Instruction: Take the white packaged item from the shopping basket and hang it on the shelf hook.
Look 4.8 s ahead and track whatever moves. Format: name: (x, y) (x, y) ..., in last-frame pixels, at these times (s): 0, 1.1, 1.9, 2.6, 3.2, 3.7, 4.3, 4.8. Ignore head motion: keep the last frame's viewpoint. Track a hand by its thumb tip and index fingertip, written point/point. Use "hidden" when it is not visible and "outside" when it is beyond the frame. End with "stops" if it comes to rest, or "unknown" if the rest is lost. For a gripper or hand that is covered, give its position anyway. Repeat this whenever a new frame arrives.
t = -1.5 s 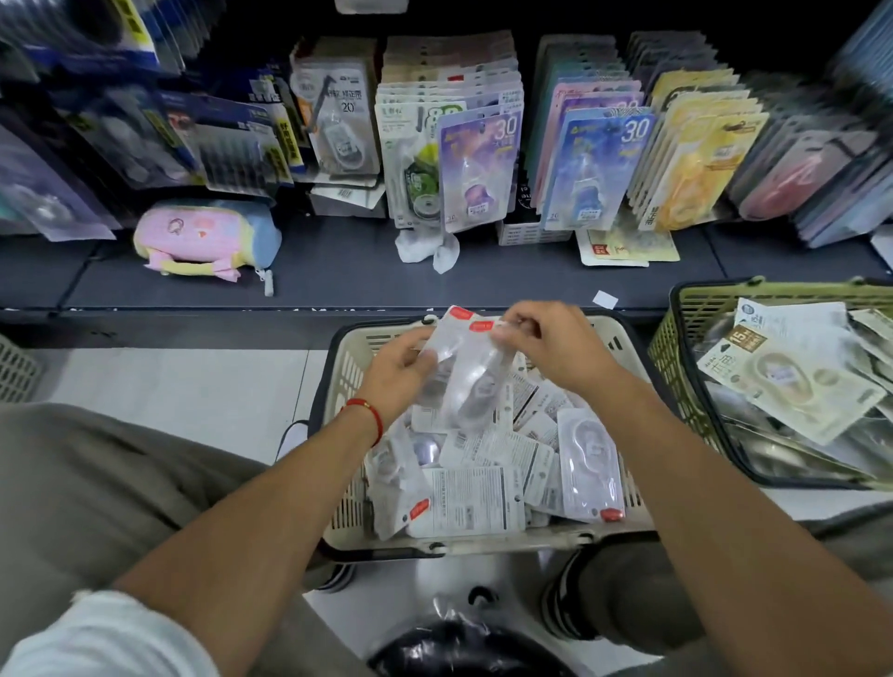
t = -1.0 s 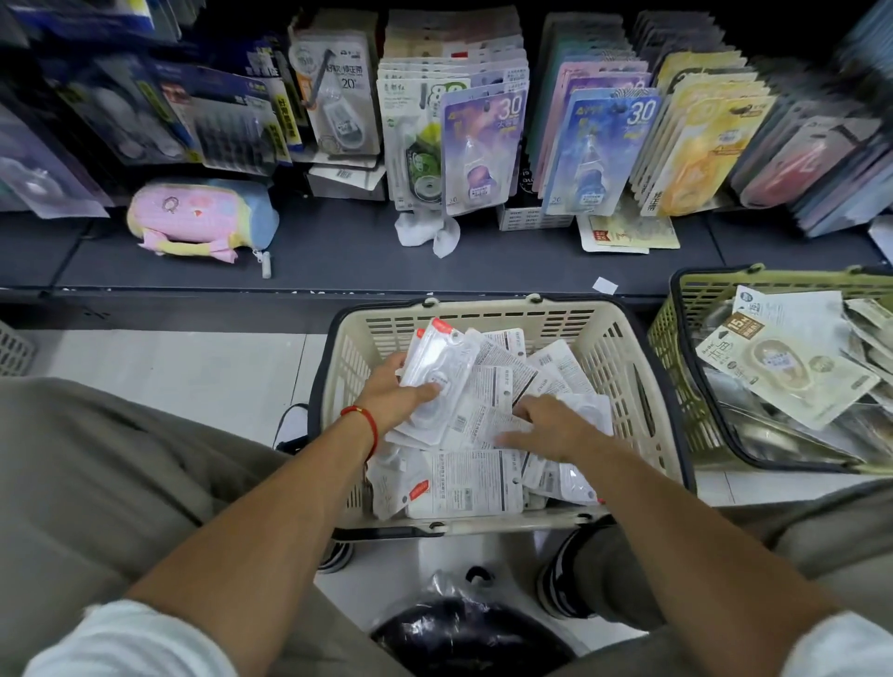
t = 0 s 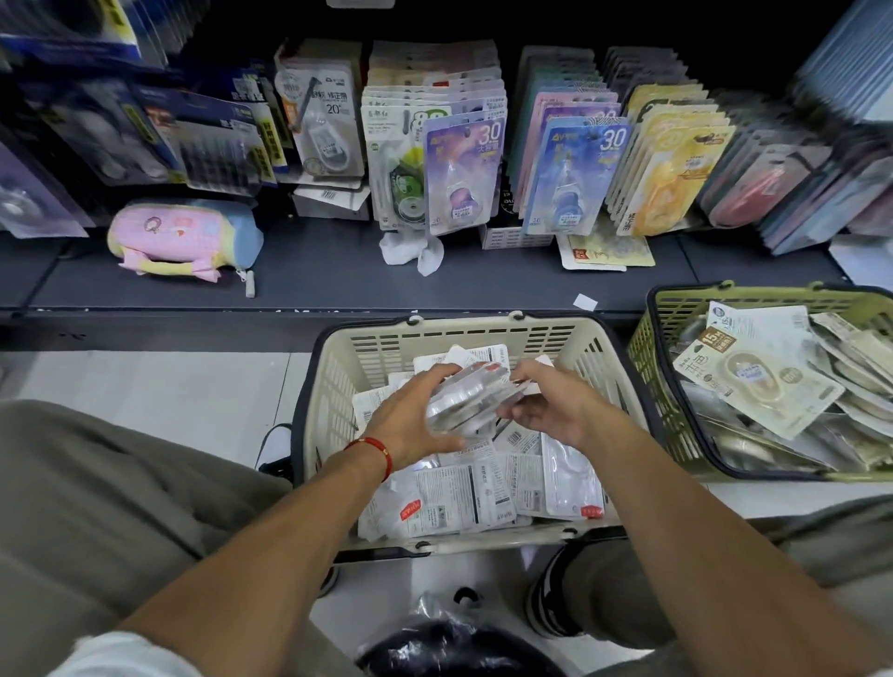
white correction tape pack: (488, 405) (455, 324) outside outside outside outside hidden hidden
white correction tape pack: (467, 391) (409, 311) outside outside outside outside outside outside
white correction tape pack: (462, 395) (393, 311) outside outside outside (201, 15) outside outside
left hand: (471, 443)/(460, 369) (438, 331)/(416, 303) outside outside outside outside outside outside
right hand: (508, 382)/(500, 382) (460, 335)/(479, 310) outside outside (288, 4)/outside outside outside (293, 10)/outside

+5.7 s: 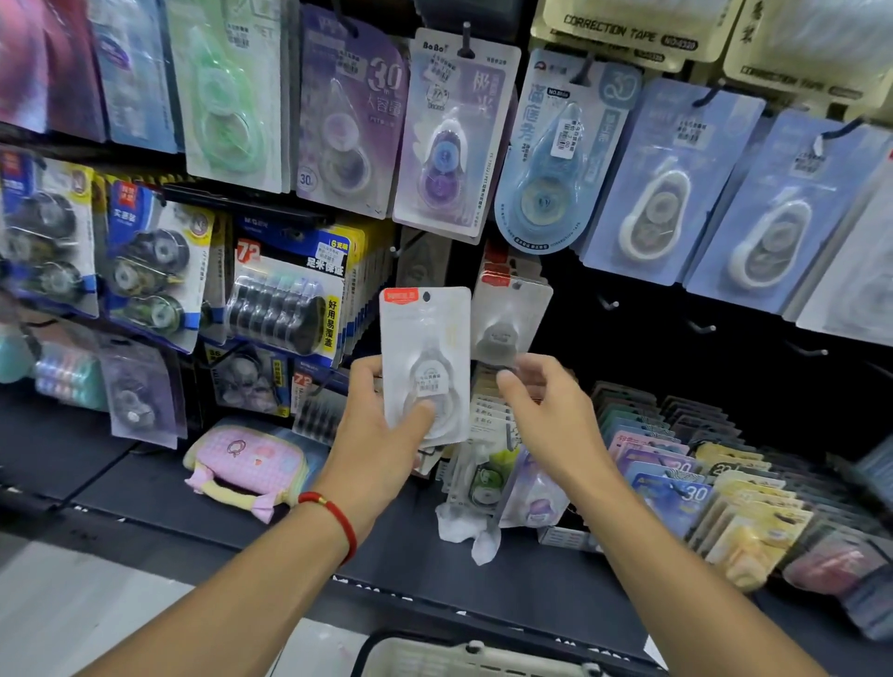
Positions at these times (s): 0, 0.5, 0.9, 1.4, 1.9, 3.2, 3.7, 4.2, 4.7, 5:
white correction tape pack: (426, 366) (508, 351) (505, 344) (502, 315) (510, 370) stops
left hand: (430, 399)/(408, 364) (466, 428)/(462, 368) (453, 442)/(464, 380) (427, 494)/(449, 457) outside outside outside outside outside outside
right hand: (503, 369)/(510, 356) (523, 362)/(523, 358) (519, 372)/(544, 339) (501, 375)/(488, 329) outside outside outside outside outside outside

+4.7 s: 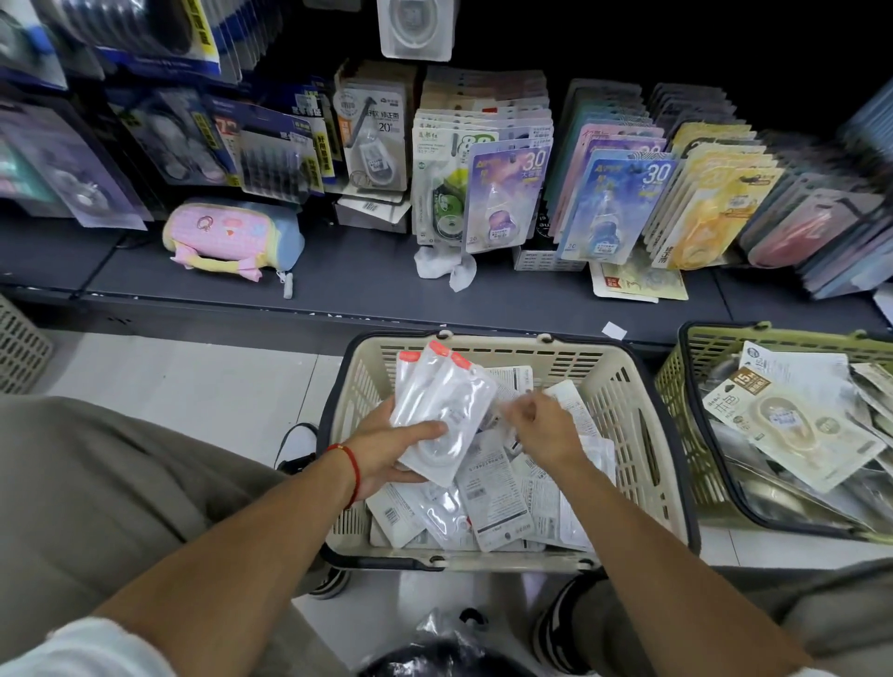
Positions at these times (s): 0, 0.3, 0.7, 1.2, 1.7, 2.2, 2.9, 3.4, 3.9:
white correction tape pack: (493, 496) (487, 480) (523, 340) (500, 196) outside outside hidden hidden hidden
white correction tape pack: (449, 419) (431, 407) (428, 362) (414, 209) outside outside outside outside outside
white correction tape pack: (424, 394) (403, 383) (397, 347) (376, 210) (233, 2) outside (295, 32) (271, 5) (352, 14)
white correction tape pack: (405, 388) (383, 381) (374, 349) (346, 199) (196, 10) (196, 9) (240, 33) (215, 12) (268, 24)
left hand: (450, 432)/(435, 401) (433, 418)/(417, 392) (430, 364)/(421, 350) (433, 236)/(411, 202) (295, 34)/outside (292, 36)/(253, 4) (292, 35)/(260, 3) (275, 8)/outside (319, 36)/(277, 5)
right hand: (499, 404)/(508, 412) (492, 473)/(494, 451) (558, 326)/(536, 335) (492, 222)/(574, 112) outside outside outside outside (363, 29)/(380, 14)

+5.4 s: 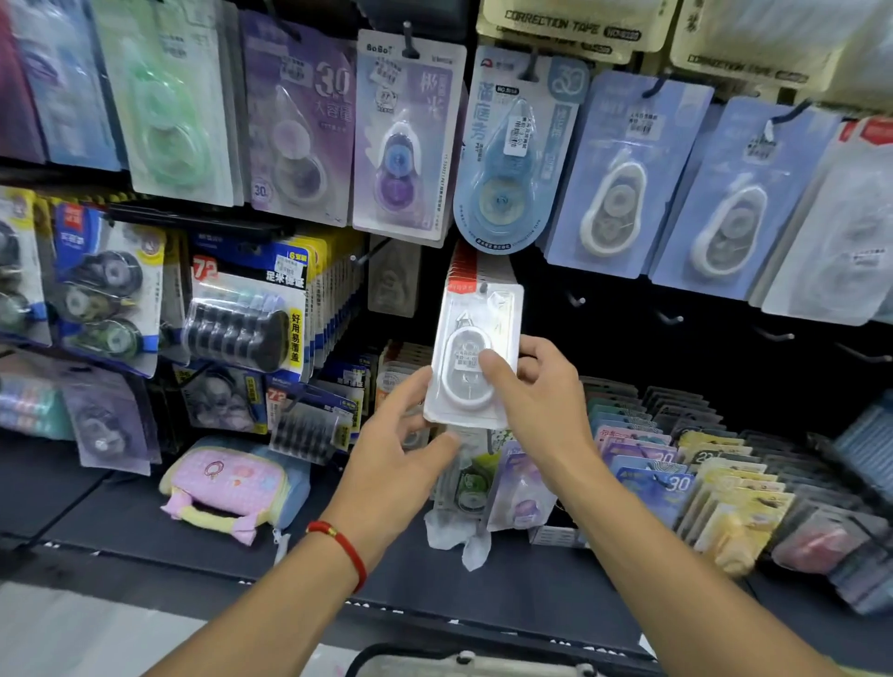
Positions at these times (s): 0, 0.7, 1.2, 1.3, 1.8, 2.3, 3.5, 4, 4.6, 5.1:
white correction tape pack: (473, 353) (473, 329) (474, 368) stops
left hand: (455, 433)/(444, 372) (453, 442)/(459, 358) outside/(496, 659) outside outside outside outside outside outside outside
right hand: (485, 349)/(498, 340) (499, 415)/(466, 356) outside outside outside outside outside outside outside outside

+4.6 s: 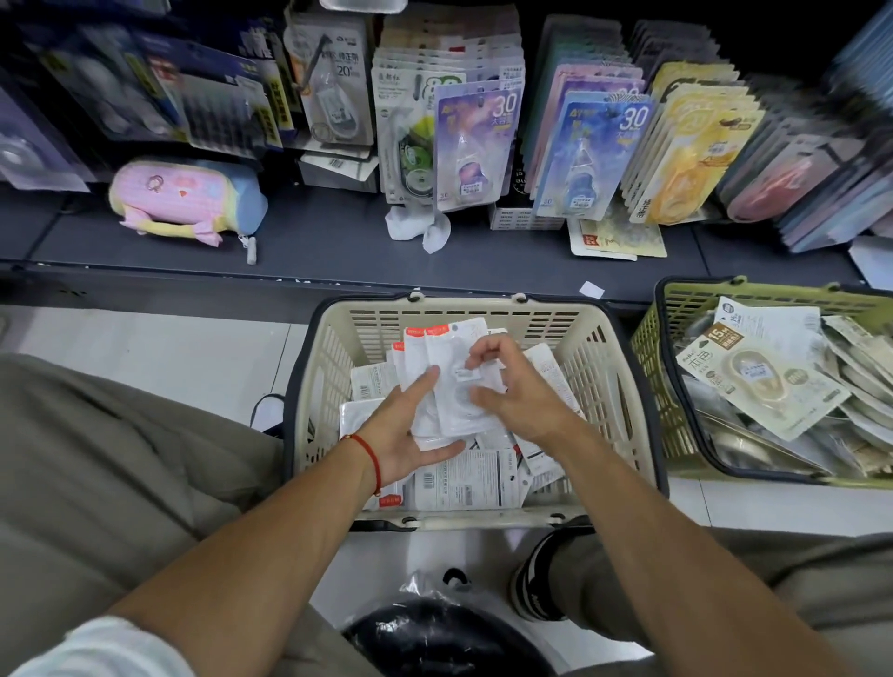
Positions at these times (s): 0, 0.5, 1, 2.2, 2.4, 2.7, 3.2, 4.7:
white correction tape pack: hidden (474, 397) (474, 406) outside outside outside outside outside
white correction tape pack: (463, 377) (415, 374) (407, 373) outside outside outside outside outside
white correction tape pack: (423, 384) (376, 367) (371, 363) outside outside outside outside outside
white correction tape pack: (400, 374) (356, 365) (348, 359) outside outside outside outside outside
left hand: (447, 375)/(451, 386) (420, 388)/(393, 374) (412, 387)/(382, 361) outside outside outside outside outside
right hand: (472, 395)/(471, 358) (503, 409)/(511, 402) (483, 390)/(468, 367) outside outside outside outside outside

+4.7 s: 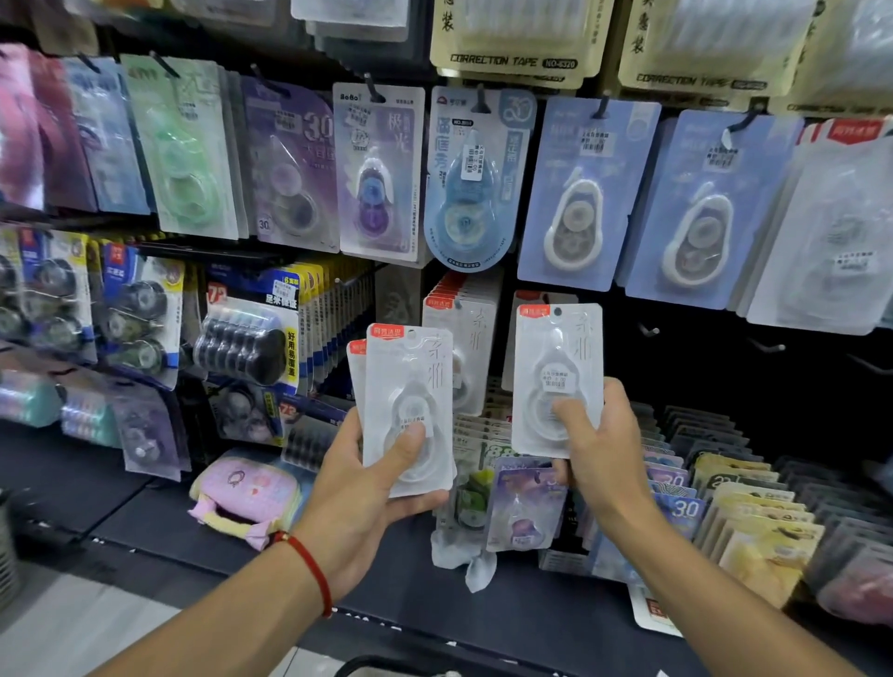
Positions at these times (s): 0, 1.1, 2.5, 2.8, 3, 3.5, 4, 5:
white correction tape pack: (557, 380) (542, 355) hidden hidden hidden hidden hidden hidden
white correction tape pack: (409, 409) (443, 417) (546, 367) (546, 367) (546, 367) hidden hidden hidden
white correction tape pack: (359, 384) (390, 401) (426, 430) (450, 432) (491, 403) (543, 381) (535, 356) (528, 339)
left hand: (420, 430)/(407, 395) (439, 431)/(431, 403) (425, 448)/(428, 416) (448, 452)/(443, 425) (449, 467)/(446, 421) (489, 501)/(487, 429) (451, 463)/(466, 388) (405, 649)/(453, 624)
right hand: (558, 401)/(563, 394) (455, 428)/(452, 427) (542, 415)/(560, 425) (454, 461)/(457, 438) (492, 428)/(497, 404) (550, 392)/(552, 396) (530, 426)/(524, 377) (539, 555)/(532, 551)

